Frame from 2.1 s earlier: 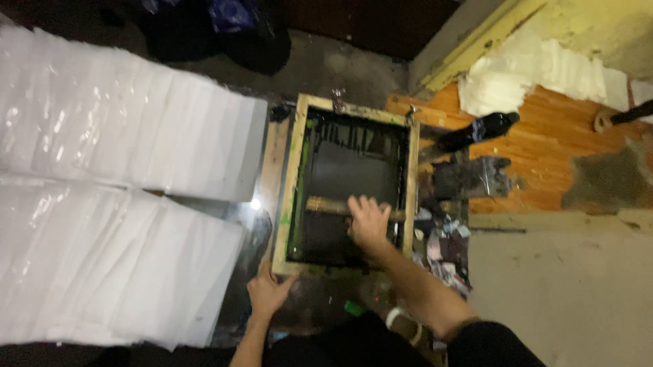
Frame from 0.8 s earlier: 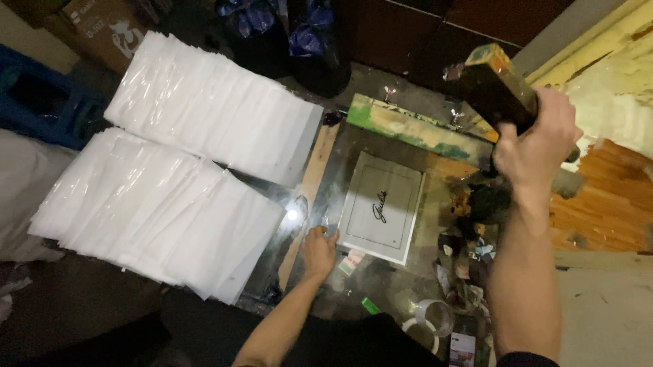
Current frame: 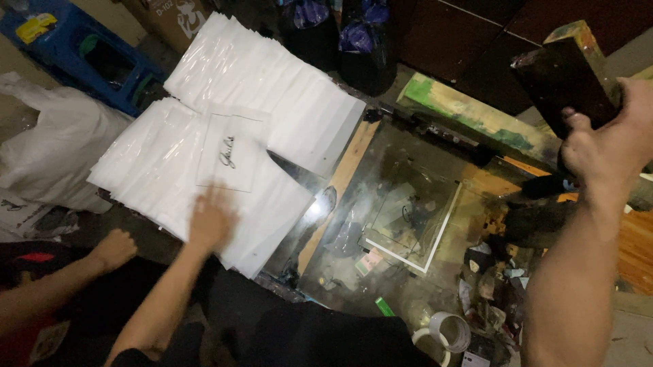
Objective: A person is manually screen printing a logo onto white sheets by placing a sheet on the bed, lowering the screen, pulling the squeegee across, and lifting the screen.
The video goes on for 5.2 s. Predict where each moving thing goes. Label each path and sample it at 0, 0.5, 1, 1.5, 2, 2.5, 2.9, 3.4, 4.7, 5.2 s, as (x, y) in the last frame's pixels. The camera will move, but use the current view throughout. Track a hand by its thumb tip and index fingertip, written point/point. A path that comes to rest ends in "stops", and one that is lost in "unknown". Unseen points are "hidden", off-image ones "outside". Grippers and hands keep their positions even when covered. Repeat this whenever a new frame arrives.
wooden screen printing frame: (510, 138) (497, 129) (493, 134) (455, 156) (413, 206) (413, 197) (412, 196) (421, 194) (515, 123) (497, 124)
wooden squeegee: (582, 87) (575, 86) (566, 93) (504, 166) (448, 147) (413, 232) (418, 197) (425, 224) (595, 85) (578, 78)
white plastic sheet: hidden (406, 226) (439, 188) (296, 134) stops
white plastic sheet: hidden (298, 240) (298, 240) (298, 240) (298, 240) (298, 240) (298, 240) (298, 240) (309, 244) (405, 202)
left hand: (236, 215)/(227, 193) (400, 268)/(405, 249) (424, 233)/(429, 216) (399, 231)/(395, 216) (341, 237)/(358, 256) (340, 236)/(352, 251) (338, 237)/(352, 253) (348, 229)/(362, 244) (323, 260)/(329, 240) (425, 229)/(423, 202)
right hand: (575, 112)/(606, 88) (563, 112)/(598, 86) (552, 110)/(590, 88) (508, 190)/(527, 173) (436, 163)/(450, 141) (405, 246)/(415, 221) (410, 212)/(418, 190) (427, 229)/(430, 209) (582, 108)/(627, 68) (565, 114)/(607, 76)

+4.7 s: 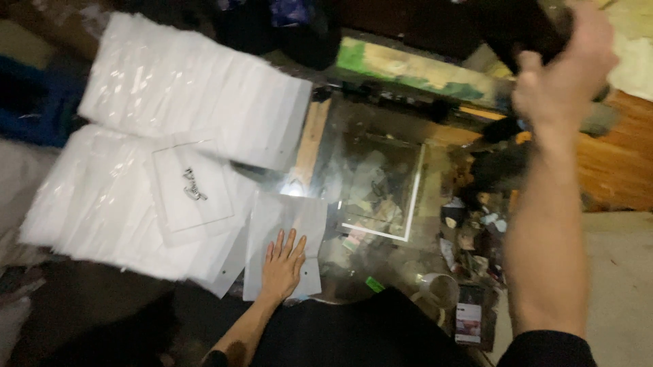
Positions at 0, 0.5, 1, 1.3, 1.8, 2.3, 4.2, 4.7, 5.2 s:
wooden screen printing frame: (459, 86) (441, 90) (446, 91) (398, 158) (381, 173) (378, 169) (451, 69) (461, 70) (443, 75)
wooden squeegee: (531, 31) (513, 27) (515, 35) (417, 213) (402, 107) (387, 210) outside (507, 3) (492, 9)
white plastic sheet: (286, 245) (372, 179) (379, 177) hidden hidden hidden (217, 187) (180, 158) (180, 158)
white plastic sheet: hidden hidden hidden hidden hidden hidden hidden (287, 237) (368, 180)
left hand: (303, 257)/(305, 236) (397, 201)/(390, 174) (406, 194)/(391, 167) (330, 231)/(317, 210) (331, 241)/(313, 233) (327, 241)/(307, 232) (161, 220)/(161, 222) (306, 260)/(310, 239) (390, 190)/(387, 169)
right hand: (522, 58)/(559, 8) (507, 67)/(541, 20) (510, 72)/(545, 24) (425, 208)/(425, 192) (400, 126)/(402, 103) (385, 225)/(385, 204) (528, 29)/(524, 35) (503, 33)/outside (487, 33)/outside

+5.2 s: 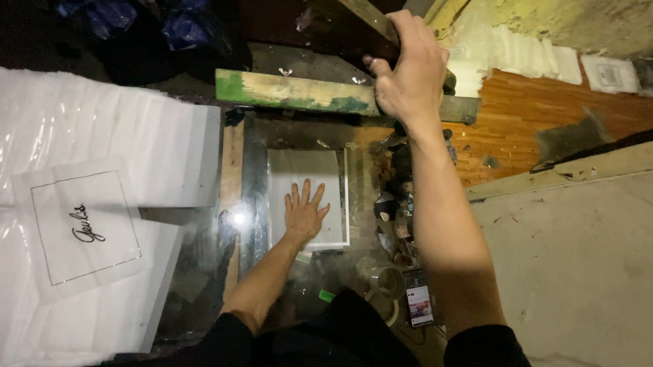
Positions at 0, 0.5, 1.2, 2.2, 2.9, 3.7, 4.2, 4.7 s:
wooden screen printing frame: (342, 98) (340, 93) (311, 184) (310, 185) (314, 185) (346, 107) (368, 98) (353, 96)
wooden squeegee: (367, 36) (364, 30) (325, 177) (320, 239) (324, 211) (379, 41) (385, 28) (383, 29)
white plastic sheet: (305, 199) (312, 192) hidden hidden hidden (267, 214) (47, 274) (58, 272)
left hand: (328, 204)/(321, 184) (334, 200)/(328, 179) (274, 268)/(254, 254) (272, 270)/(249, 278) (273, 267)/(255, 272) (229, 252)/(228, 259) (122, 248)/(84, 239) (284, 205)/(279, 189)
right hand: (369, 57)/(385, 26) (365, 52)/(381, 11) (324, 185)/(319, 170) (319, 254)/(316, 234) (323, 221)/(315, 204) (396, 82)/(400, 31) (395, 58)/(406, 17) (381, 52)/(401, 17)

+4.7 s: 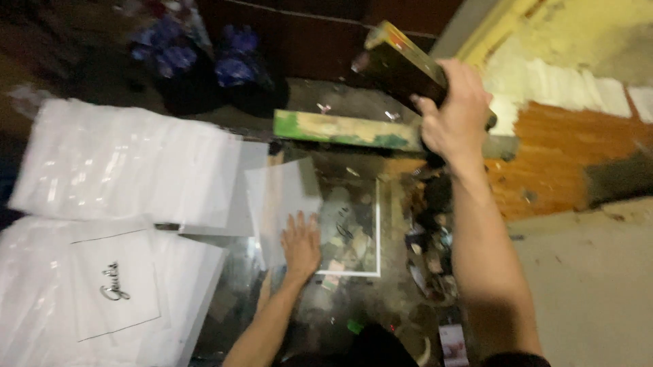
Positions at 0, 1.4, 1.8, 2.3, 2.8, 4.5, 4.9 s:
wooden screen printing frame: (388, 135) (354, 190) (342, 215) (341, 210) (342, 206) (396, 119) (397, 131)
wooden squeegee: (418, 76) (379, 218) (355, 156) (349, 268) (353, 261) (434, 56) (417, 72)
white plastic sheet: (286, 212) (343, 266) hidden hidden hidden (197, 241) (116, 239)
left hand: (315, 231)/(311, 215) (312, 268)/(289, 242) (302, 292)/(286, 284) (300, 292)/(282, 285) (300, 293)/(279, 293) (153, 293)/(157, 297) (210, 230)/(192, 205)
right hand: (416, 96)/(435, 66) (402, 234)/(391, 212) (364, 164)/(351, 146) (353, 282)/(343, 258) (354, 281)/(349, 253) (447, 100)/(446, 98) (428, 103)/(439, 58)

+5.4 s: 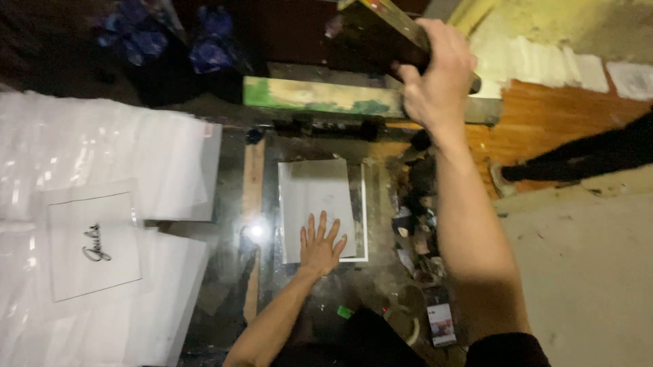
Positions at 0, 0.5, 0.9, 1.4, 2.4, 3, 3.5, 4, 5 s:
wooden screen printing frame: (367, 102) (362, 109) (362, 107) (329, 198) (327, 195) (332, 201) (360, 146) (376, 127) (367, 111)
wooden squeegee: (396, 43) (391, 50) (388, 50) (344, 214) (335, 251) (332, 207) (397, 100) (398, 61) (389, 40)
white plastic sheet: (317, 209) (328, 208) (328, 208) hidden hidden hidden (330, 213) (156, 236) (74, 265)
fanned stack of white plastic sheets: (87, 301) (87, 301) (87, 301) (87, 301) (87, 301) (87, 301) (87, 301) (87, 301) (72, 306)
left hand: (344, 239)/(337, 220) (350, 245)/(347, 222) (352, 244)/(349, 220) (290, 282)/(264, 264) (290, 283)/(267, 286) (289, 283)/(271, 286) (294, 241)/(284, 246) (107, 297)/(109, 299) (177, 318)/(175, 291)
right hand: (401, 65)/(415, 27) (398, 74)/(411, 38) (400, 74)/(411, 34) (345, 220)/(338, 208) (334, 264)/(333, 246) (332, 220)/(326, 196) (413, 131)/(408, 87) (412, 93)/(416, 50) (407, 68)/(414, 27)

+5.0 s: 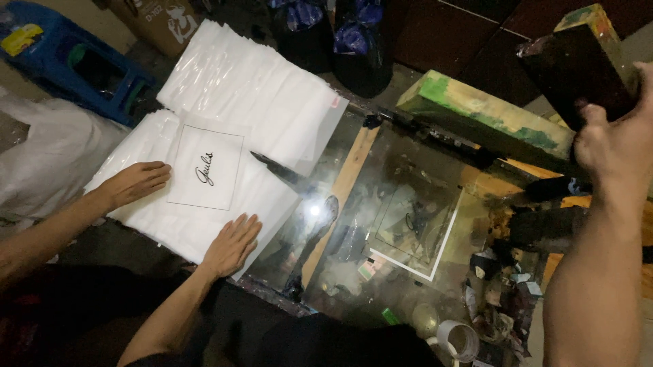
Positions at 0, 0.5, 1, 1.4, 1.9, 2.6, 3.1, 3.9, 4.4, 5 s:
wooden screen printing frame: (520, 135) (522, 133) (519, 131) (528, 128) (519, 133) (455, 183) (420, 211) (421, 201) (419, 204) (458, 181)
wooden squeegee: (587, 71) (583, 72) (579, 75) (590, 82) (575, 79) (451, 233) (463, 149) (428, 240) (440, 170) (487, 227)
white plastic sheet: hidden hidden (329, 239) (360, 238) (421, 209) hidden hidden hidden hidden (423, 254)
fanned stack of white plastic sheets: (189, 199) (191, 199) (212, 201) (223, 201) stops
left hand: (255, 246)/(261, 224) (228, 202)/(195, 186) (298, 222)/(267, 206) (355, 253)/(365, 236) (432, 234)/(429, 205) (400, 259)/(389, 242) (371, 264)/(362, 256) (357, 250)/(369, 270) (354, 252)/(363, 264) (402, 239)/(396, 242)
right hand: (591, 105)/(628, 65) (595, 121)/(586, 102) (581, 101)/(619, 67) (573, 100)/(616, 67) (563, 99)/(606, 74) (476, 240)/(474, 217) (463, 160)/(462, 138) (420, 252)/(426, 231) (439, 182)/(438, 164) (496, 248)/(504, 219)

